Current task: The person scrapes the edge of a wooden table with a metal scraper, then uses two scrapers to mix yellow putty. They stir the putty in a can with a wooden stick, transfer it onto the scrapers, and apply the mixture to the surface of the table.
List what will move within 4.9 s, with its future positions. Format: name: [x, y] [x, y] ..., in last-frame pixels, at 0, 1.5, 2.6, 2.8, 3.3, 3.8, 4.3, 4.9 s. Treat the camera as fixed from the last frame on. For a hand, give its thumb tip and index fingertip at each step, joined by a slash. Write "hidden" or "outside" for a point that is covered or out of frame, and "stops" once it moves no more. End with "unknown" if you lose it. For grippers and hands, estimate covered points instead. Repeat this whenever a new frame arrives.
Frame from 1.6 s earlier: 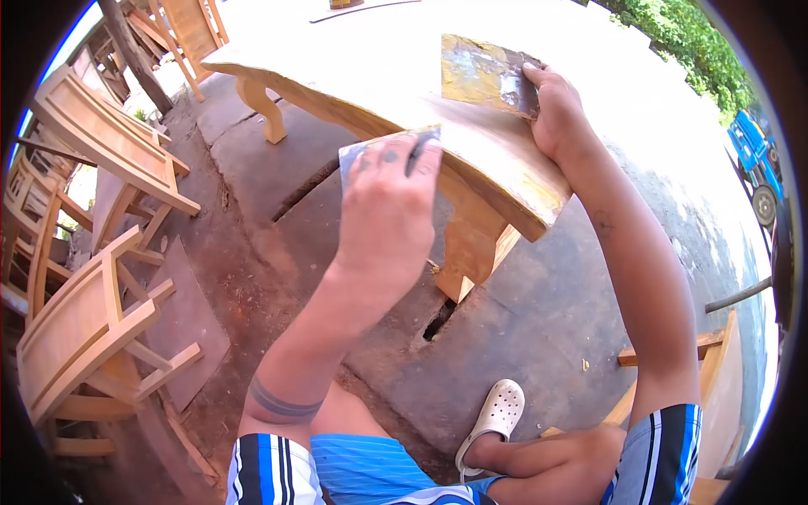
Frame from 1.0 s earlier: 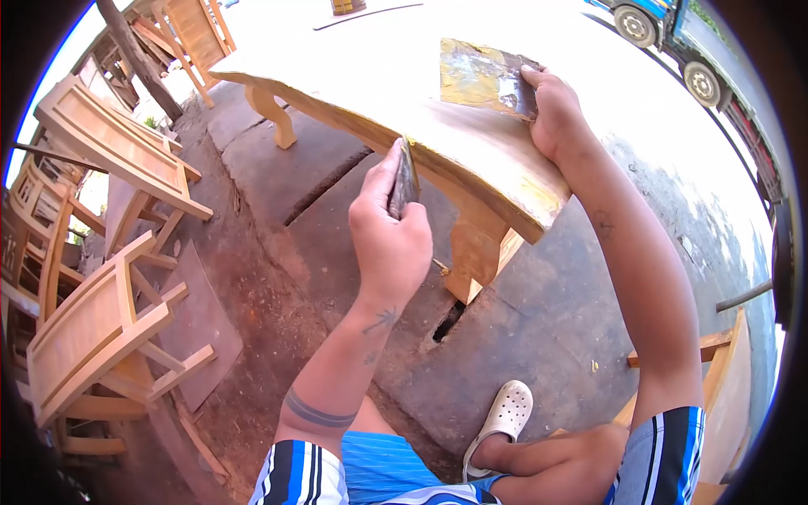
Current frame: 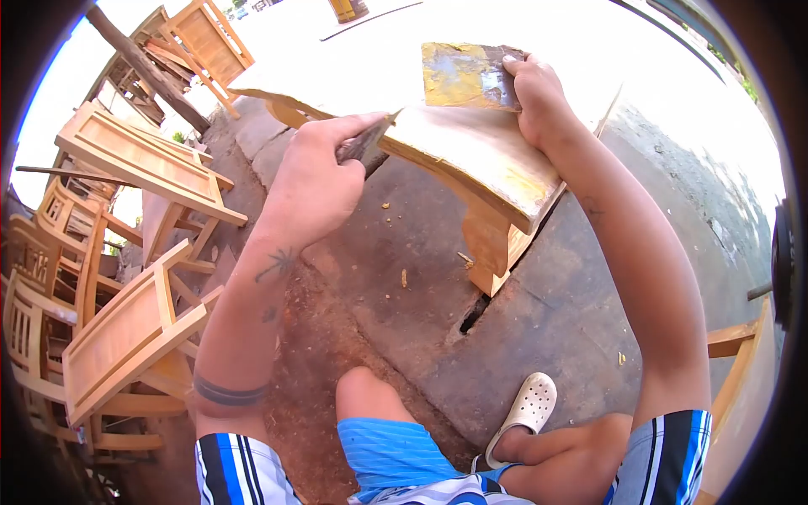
dark tapered metal scraper: [364, 141] [397, 178] [507, 221] [475, 170] [447, 179] [503, 205] [499, 173] [487, 202]
left hand: [344, 169]/[379, 124] [414, 222]/[458, 181] [468, 221]/[522, 191] [447, 214]/[492, 155] [415, 213]/[465, 162] [447, 251]/[506, 198] [467, 252]/[502, 176] [460, 268]/[502, 199]

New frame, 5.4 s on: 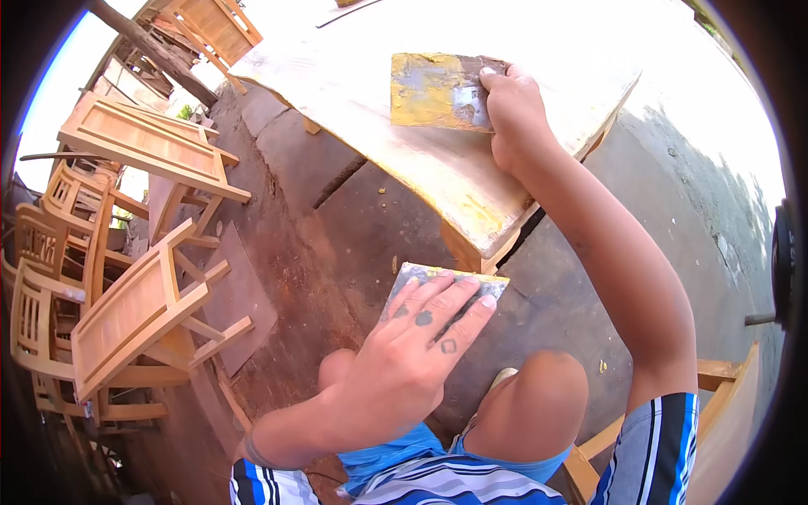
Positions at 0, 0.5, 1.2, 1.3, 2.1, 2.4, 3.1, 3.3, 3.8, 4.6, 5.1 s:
dark tapered metal scraper: [442, 288] [348, 193] [326, 118] [359, 160] [269, 100] [342, 48] [373, 149] [373, 138] [335, 184] [339, 213] [349, 228]
rectangular metal scraper with yellow putty: [446, 91] [465, 113] [462, 112] [465, 99] [459, 135] [455, 136] [540, 130] [506, 148] [450, 152] [460, 165] [451, 156]
left hand: [433, 343]/[488, 301] [342, 257]/[367, 156] [335, 180]/[393, 111] [367, 210]/[429, 143] [219, 168]/[192, 82] [327, 123]/outside [338, 169]/[359, 120] [343, 167]/[363, 114] [344, 249]/[360, 176] [366, 299]/[389, 206] [374, 306]/[400, 227]
right hand: [483, 72]/[476, 68] [499, 73]/[478, 74] [503, 80]/[488, 67] [508, 71]/[492, 57] [508, 111]/[494, 97] [508, 114]/[496, 99] [517, 82]/[489, 94] [492, 95]/[468, 105] [495, 112]/[480, 106] [502, 131]/[495, 127] [494, 123]/[489, 121]

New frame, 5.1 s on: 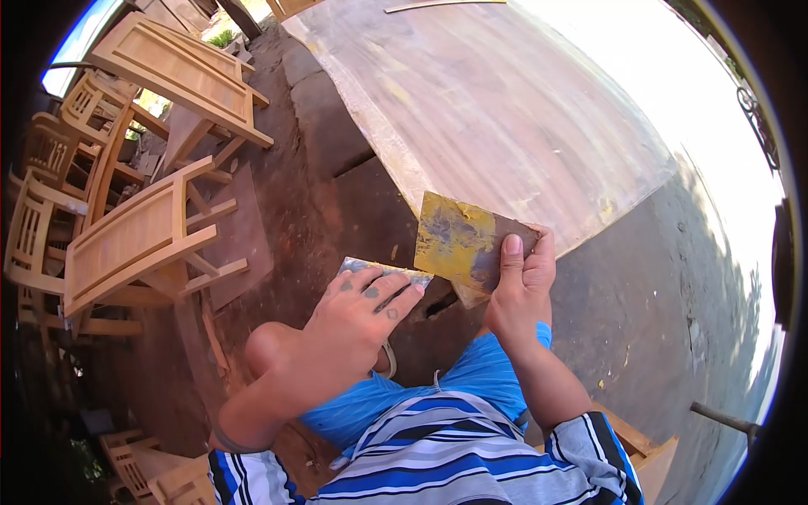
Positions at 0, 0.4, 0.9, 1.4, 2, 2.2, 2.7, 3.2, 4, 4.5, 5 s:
dark tapered metal scraper: [383, 278] [370, 255] [374, 270] [420, 260] [432, 274] [412, 295] [412, 279] [423, 288] [425, 284] [421, 288] [429, 303]
rectangular metal scraper with yellow putty: [471, 244] [468, 242] [482, 233] [478, 240] [525, 178] stops
left hand: [387, 334]/[419, 291] [387, 325]/[404, 267] [370, 340]/[408, 278] [411, 313]/[455, 265] [439, 309]/[457, 273] [413, 330]/[433, 290] [408, 323]/[440, 284] [430, 326]/[455, 297] [421, 323]/[451, 283] [415, 329]/[454, 290] [426, 346]/[465, 314]
right hand: [511, 232]/[510, 223] [513, 232]/[513, 221] [528, 232]/[528, 222] [518, 244]/[519, 231] [566, 185]/[564, 168] stops

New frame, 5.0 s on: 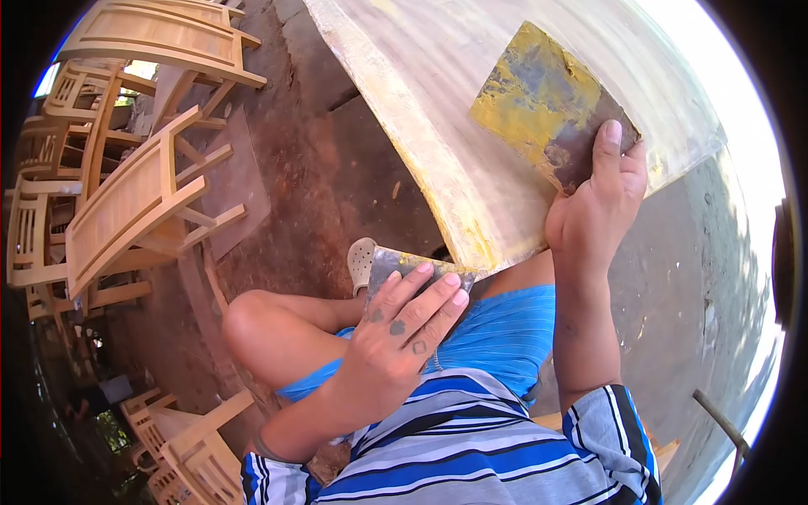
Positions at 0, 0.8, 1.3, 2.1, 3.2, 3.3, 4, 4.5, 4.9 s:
dark tapered metal scraper: [417, 275] [415, 259] [428, 303] [423, 287] [676, 133] [644, 180] outside hidden hidden
rectangular metal scraper with yellow putty: [552, 107] [555, 109] [559, 110] [564, 116] [650, 310] [649, 291] outside hidden hidden
left hand: [412, 330]/[463, 296] [420, 309]/[460, 276] [414, 356]/[473, 328] [390, 323]/[464, 287] [697, 121]/[692, 158] [654, 143]/[656, 184] unknown
right hand: [616, 124]/[608, 102] [617, 122]/[607, 101] [618, 119]/[607, 102] [619, 129]/[608, 110] [662, 342]/[664, 323] [662, 325]/[663, 305] unknown

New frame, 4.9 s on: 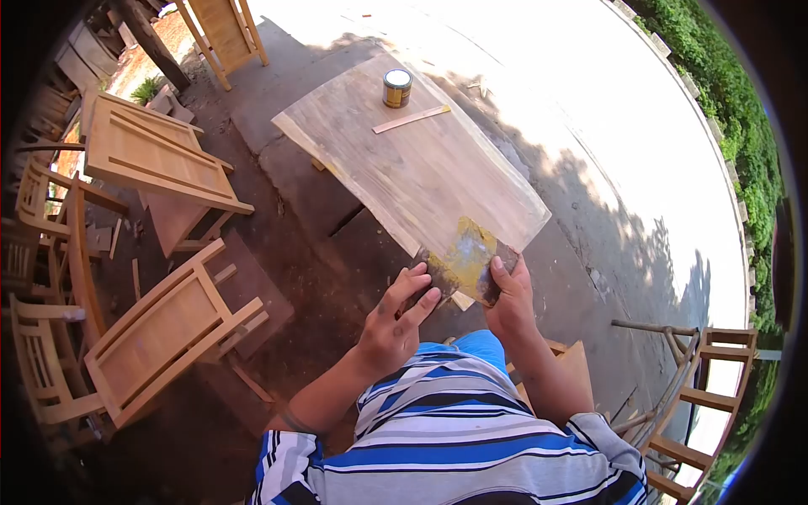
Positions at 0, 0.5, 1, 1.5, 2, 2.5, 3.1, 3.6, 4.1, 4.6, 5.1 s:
dark tapered metal scraper: [432, 275] [410, 258] [480, 248] [471, 246] [471, 246] [471, 246] [471, 246] [471, 246] [470, 245] [460, 233] [452, 247]
rectangular metal scraper with yellow putty: [478, 261] [535, 244] [531, 261] [503, 263] [464, 263] [452, 255] [462, 264] [468, 259] [412, 270] [397, 289] [439, 264]
left hand: [404, 301]/[427, 275] [409, 268]/[417, 244] [480, 245]/[478, 240] [460, 260]/[451, 264] [460, 269]/[442, 261] [448, 250]/[454, 252] [453, 252]/[459, 256] [462, 252]/[466, 259] [415, 269]/[411, 268] [401, 294]/[392, 284] [433, 277]/[441, 256]
right hand: [495, 256]/[498, 239] [554, 240]/[552, 229] [546, 264]/[543, 263] [514, 270]/[515, 269] [473, 276]/[477, 275] [461, 280]/[467, 267] [474, 266]/[472, 269] [476, 269]/[475, 273] [454, 254]/[469, 272] [457, 246]/[469, 249] [458, 251]/[462, 254]

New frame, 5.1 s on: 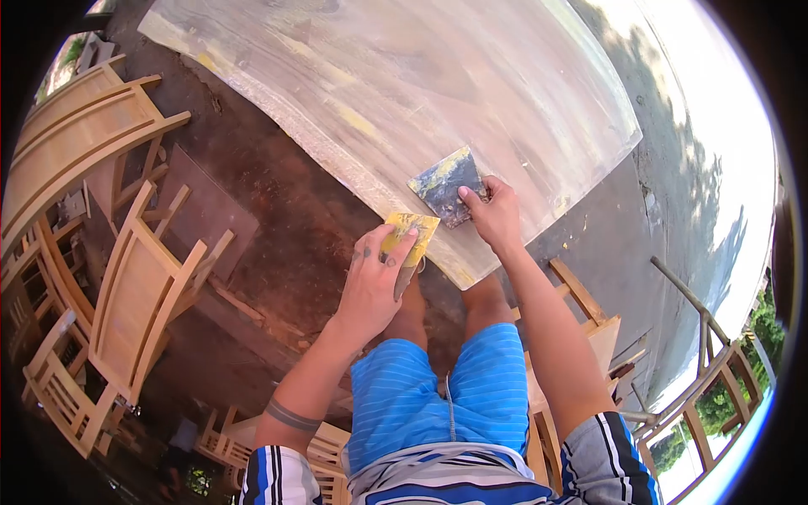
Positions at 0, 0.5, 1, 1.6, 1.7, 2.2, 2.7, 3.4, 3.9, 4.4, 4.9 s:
dark tapered metal scraper: [448, 187] [531, 294] [541, 267] [532, 266] stops
rectangular metal scraper with yellow putty: [409, 245] [483, 252] [536, 249] [491, 253] [486, 252] [488, 249] [489, 249] [487, 245] [484, 244] [489, 240] [498, 241]
left hand: [395, 272]/[414, 230] [463, 266]/[502, 238] [507, 261]/[549, 257] [469, 257]/[500, 267] [463, 255]/[499, 264] [465, 270]/[499, 255] [464, 262]/[502, 254] [467, 262]/[496, 249] [458, 257]/[501, 250] [468, 257]/[505, 246] [474, 256]/[509, 245]
right hand: [463, 190]/[471, 193] [518, 295]/[516, 292] [526, 260]/[521, 259] [513, 266]/[514, 265] stops

